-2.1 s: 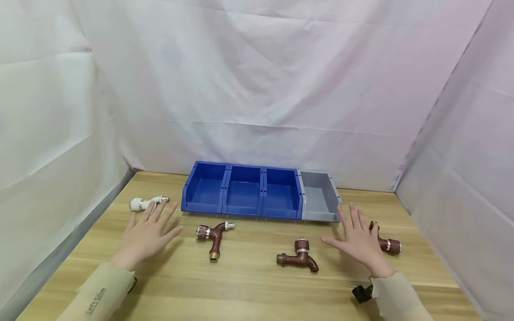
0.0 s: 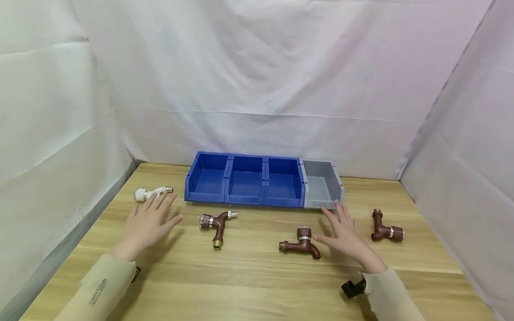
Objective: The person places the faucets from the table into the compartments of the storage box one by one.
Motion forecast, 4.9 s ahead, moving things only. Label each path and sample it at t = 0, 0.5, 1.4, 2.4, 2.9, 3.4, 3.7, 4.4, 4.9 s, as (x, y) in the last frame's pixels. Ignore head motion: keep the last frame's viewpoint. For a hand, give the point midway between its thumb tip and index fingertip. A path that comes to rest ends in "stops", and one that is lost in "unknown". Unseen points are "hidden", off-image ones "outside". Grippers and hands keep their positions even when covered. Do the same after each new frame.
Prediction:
left hand: (177, 205) (169, 199) (160, 201) (161, 204) (155, 197) (153, 188) stops
right hand: (320, 222) (310, 231) (346, 193) (342, 193) (341, 196) (340, 202) stops

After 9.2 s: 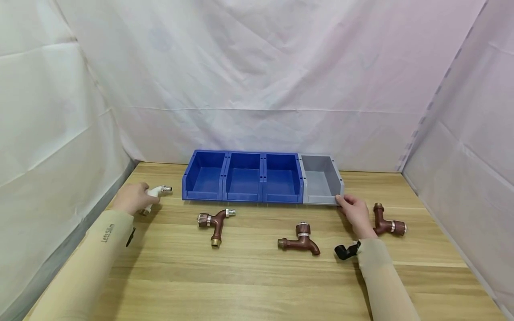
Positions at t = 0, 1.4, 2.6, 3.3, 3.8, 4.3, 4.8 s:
white faucet: (154, 192) (153, 192) (151, 189) (151, 187) (150, 185) stops

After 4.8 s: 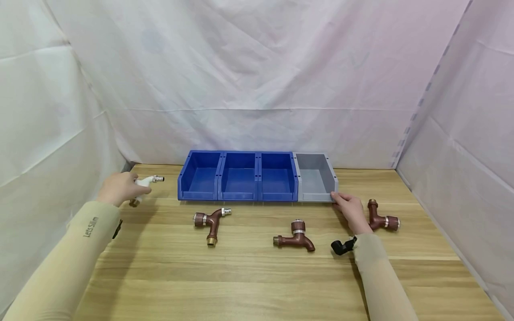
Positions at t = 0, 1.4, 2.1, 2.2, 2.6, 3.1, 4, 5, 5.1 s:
white faucet: (145, 182) (147, 178) (151, 174) (152, 174) (153, 173) (156, 171) (163, 171) (169, 168) (170, 168)
left hand: (141, 189) (144, 181) (149, 180) (149, 179) (151, 177) (155, 176) (160, 174) (167, 172) (167, 171)

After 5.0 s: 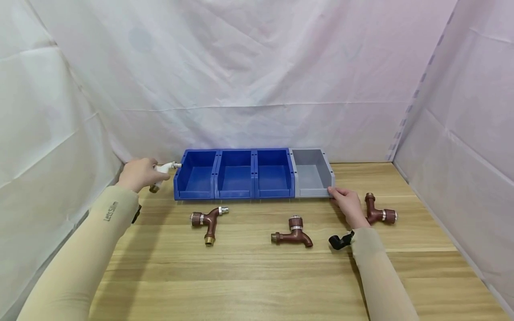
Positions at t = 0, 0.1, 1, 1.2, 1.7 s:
white faucet: (164, 169) (165, 168) (174, 165) (176, 165) (179, 163)
left hand: (162, 172) (162, 171) (172, 167) (173, 167) (177, 166)

